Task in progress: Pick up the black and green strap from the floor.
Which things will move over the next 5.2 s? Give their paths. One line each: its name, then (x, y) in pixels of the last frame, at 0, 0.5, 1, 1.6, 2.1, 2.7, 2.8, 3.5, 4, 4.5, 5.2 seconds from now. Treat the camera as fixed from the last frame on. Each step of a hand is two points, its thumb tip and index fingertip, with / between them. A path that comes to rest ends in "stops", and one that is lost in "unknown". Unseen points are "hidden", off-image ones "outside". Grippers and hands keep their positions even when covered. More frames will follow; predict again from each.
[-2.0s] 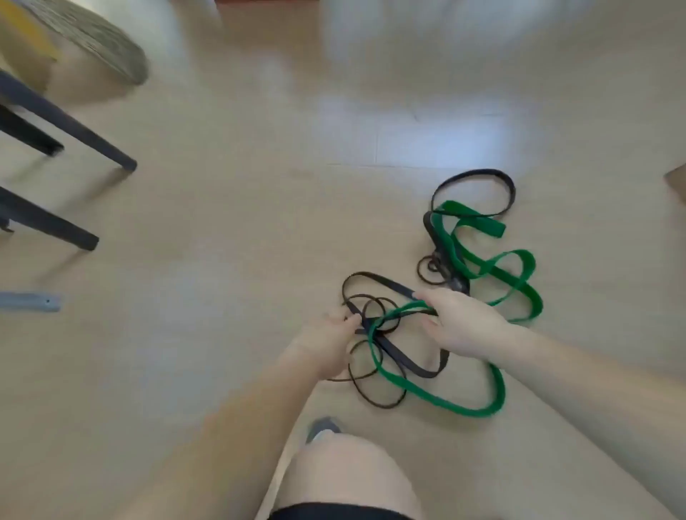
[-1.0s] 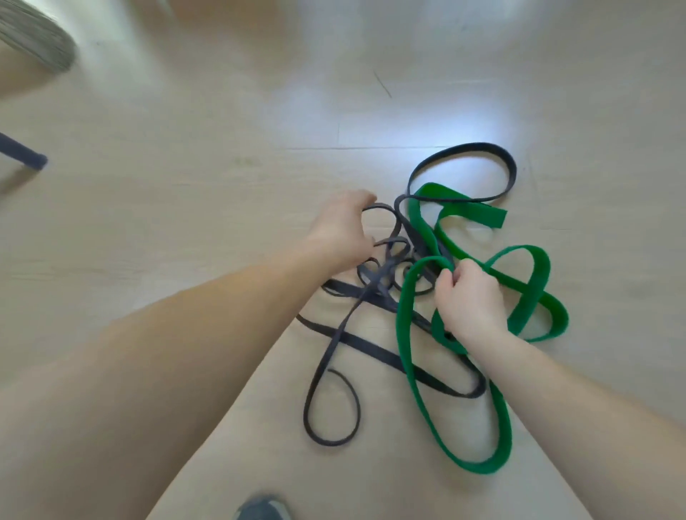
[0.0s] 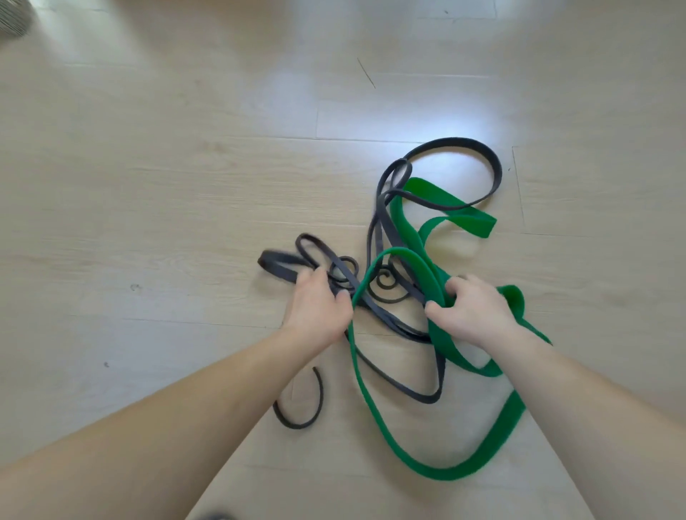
black strap: (370, 289) (375, 275) (360, 294) (372, 275) (393, 286) (500, 157) hidden hidden hidden hidden hidden
green strap: (439, 306) (421, 344) (415, 334) (384, 334) (407, 355) (522, 309) hidden hidden hidden hidden hidden
left hand: (344, 289)/(333, 286) (354, 283)/(352, 276) (306, 289)/(284, 291) (376, 305)/(379, 295) (409, 333)/(384, 301) (477, 315)/(471, 194) unknown
right hand: (428, 302)/(447, 307) (394, 319)/(417, 320) (391, 296)/(411, 291) (384, 313)/(388, 293) (419, 327)/(419, 313) (518, 319)/(512, 323) unknown

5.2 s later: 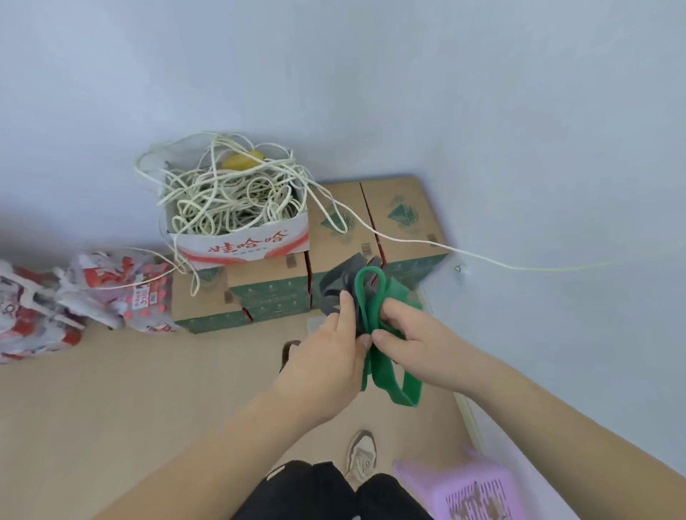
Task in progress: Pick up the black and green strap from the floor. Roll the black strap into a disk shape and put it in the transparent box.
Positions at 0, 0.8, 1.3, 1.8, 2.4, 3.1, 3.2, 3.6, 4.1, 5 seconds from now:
black strap: (343, 281) (321, 352) (339, 357) (323, 376) (338, 388) (336, 392) (336, 393) (337, 388) (358, 352) (355, 356)
green strap: (377, 332) (378, 382) (371, 364) (345, 373) (357, 381) stops
left hand: (366, 333)/(348, 285) (366, 382)/(332, 346) (368, 372)/(343, 357) (343, 380)/(325, 373) (332, 391)/(330, 389) (317, 391)/(311, 391) (321, 393)/(317, 393) (320, 377)/(319, 376) (358, 359)/(355, 352) (353, 367)/(355, 358)
right hand: (371, 331)/(374, 336) (368, 384)/(365, 385) (374, 369)/(372, 372) (347, 377)/(346, 379) (345, 364)/(347, 366) (336, 374)/(330, 370) (336, 375)/(332, 369) (330, 374)/(322, 362) (356, 352)/(355, 352) (356, 365)/(351, 362)

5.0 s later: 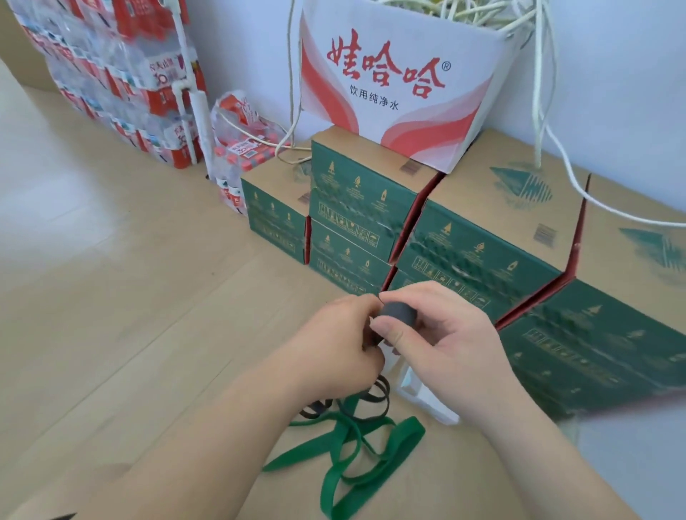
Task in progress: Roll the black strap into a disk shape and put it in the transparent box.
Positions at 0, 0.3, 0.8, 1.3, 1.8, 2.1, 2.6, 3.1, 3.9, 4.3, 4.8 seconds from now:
black strap: (394, 316) (379, 295) (407, 327) (408, 317) (384, 290) (402, 280) (424, 309) (405, 294) (424, 281) (438, 266) (435, 245)
left hand: (369, 344)/(387, 334) (374, 329)/(363, 327) (394, 336)/(400, 302) (390, 340)/(394, 294) (361, 316)/(378, 303) (407, 286)/(426, 270) (419, 323)/(427, 300) (382, 327)/(368, 325) (429, 290)/(424, 269) (431, 339)/(423, 315) (439, 252)/(428, 238)
right hand: (379, 325)/(376, 306) (394, 281)/(389, 270) (424, 340)/(411, 317) (403, 325)/(397, 317) (449, 301)/(461, 292) (418, 330)/(444, 305) (430, 326)/(440, 304) (461, 283)/(469, 270) (427, 309)/(438, 278) (460, 277)/(472, 265) (440, 321)/(454, 272)

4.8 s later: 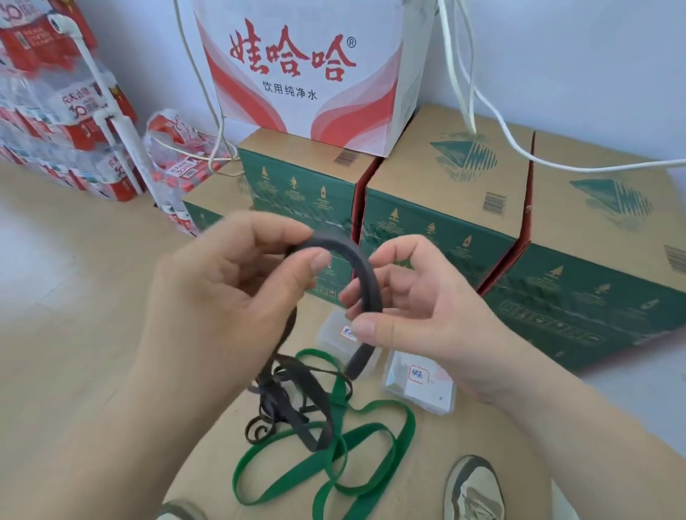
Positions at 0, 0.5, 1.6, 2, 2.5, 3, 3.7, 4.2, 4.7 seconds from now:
black strap: (332, 244) (351, 286) (340, 317) (340, 313) (339, 329) (349, 317) (368, 331) (375, 336) (366, 325)
left hand: (330, 254)/(313, 239) (375, 355)/(363, 323) (306, 329)/(338, 302) (337, 345)/(341, 302) (342, 350)/(343, 305) (322, 374)/(314, 363) (365, 353)/(372, 269) (377, 356)/(366, 341) (393, 362)/(364, 300)
right hand: (358, 331)/(372, 269) (371, 289)/(369, 271) (373, 323)/(350, 317) (389, 309)/(365, 299) (347, 343)/(347, 320) (393, 298)/(379, 281) (362, 342)/(371, 311) (408, 352)/(395, 318) (380, 324)/(368, 293)

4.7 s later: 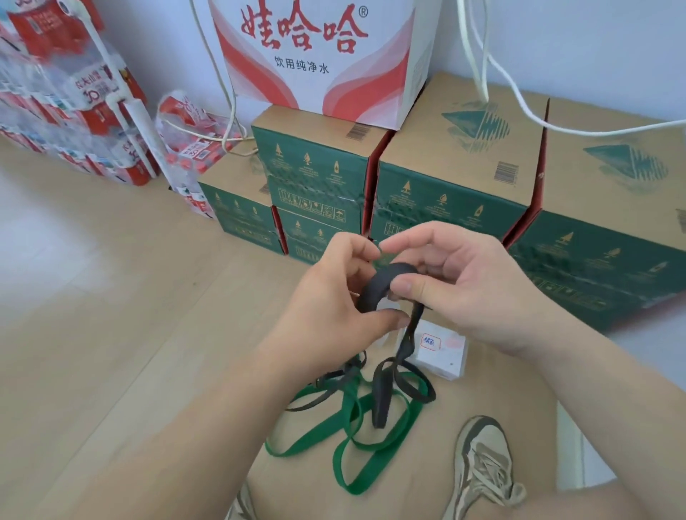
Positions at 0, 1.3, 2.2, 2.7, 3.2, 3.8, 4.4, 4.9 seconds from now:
black strap: (384, 284) (371, 311) (363, 297) (367, 254) (358, 260) (382, 271) (365, 277) (365, 275)
left hand: (409, 317)/(381, 261) (345, 307)/(351, 293) (354, 310)/(357, 261) (325, 269)/(352, 242) (329, 269)/(341, 264) (358, 305)/(365, 263) (329, 249)/(351, 241) (343, 260)/(354, 217)
right hand: (397, 283)/(386, 254) (383, 289)/(385, 276) (368, 302)/(363, 291) (406, 260)/(392, 259) (390, 297)/(376, 272) (397, 255)/(376, 253) (371, 296)/(364, 267) (368, 286)/(358, 243)

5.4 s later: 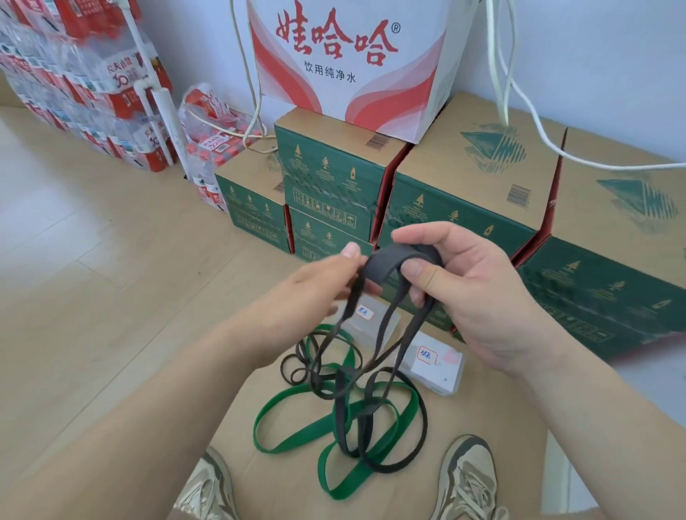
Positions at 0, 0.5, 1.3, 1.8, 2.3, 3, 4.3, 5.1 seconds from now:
black strap: (391, 268) (394, 283) (378, 278) (379, 295) (386, 284) (380, 302) (377, 285) (361, 309)
left hand: (368, 245)/(392, 278) (326, 252)/(352, 235) (258, 215)/(271, 215) (354, 293)/(378, 269) (214, 193)/(224, 213) (358, 290)/(382, 299) (260, 283)/(265, 288) (279, 242)/(281, 255)
right hand: (405, 272)/(395, 244) (407, 298)/(394, 254) (415, 289)/(392, 272) (406, 281)/(377, 262) (415, 292)/(401, 284) (403, 287)/(385, 272) (400, 286)/(387, 271) (379, 296)/(363, 294)

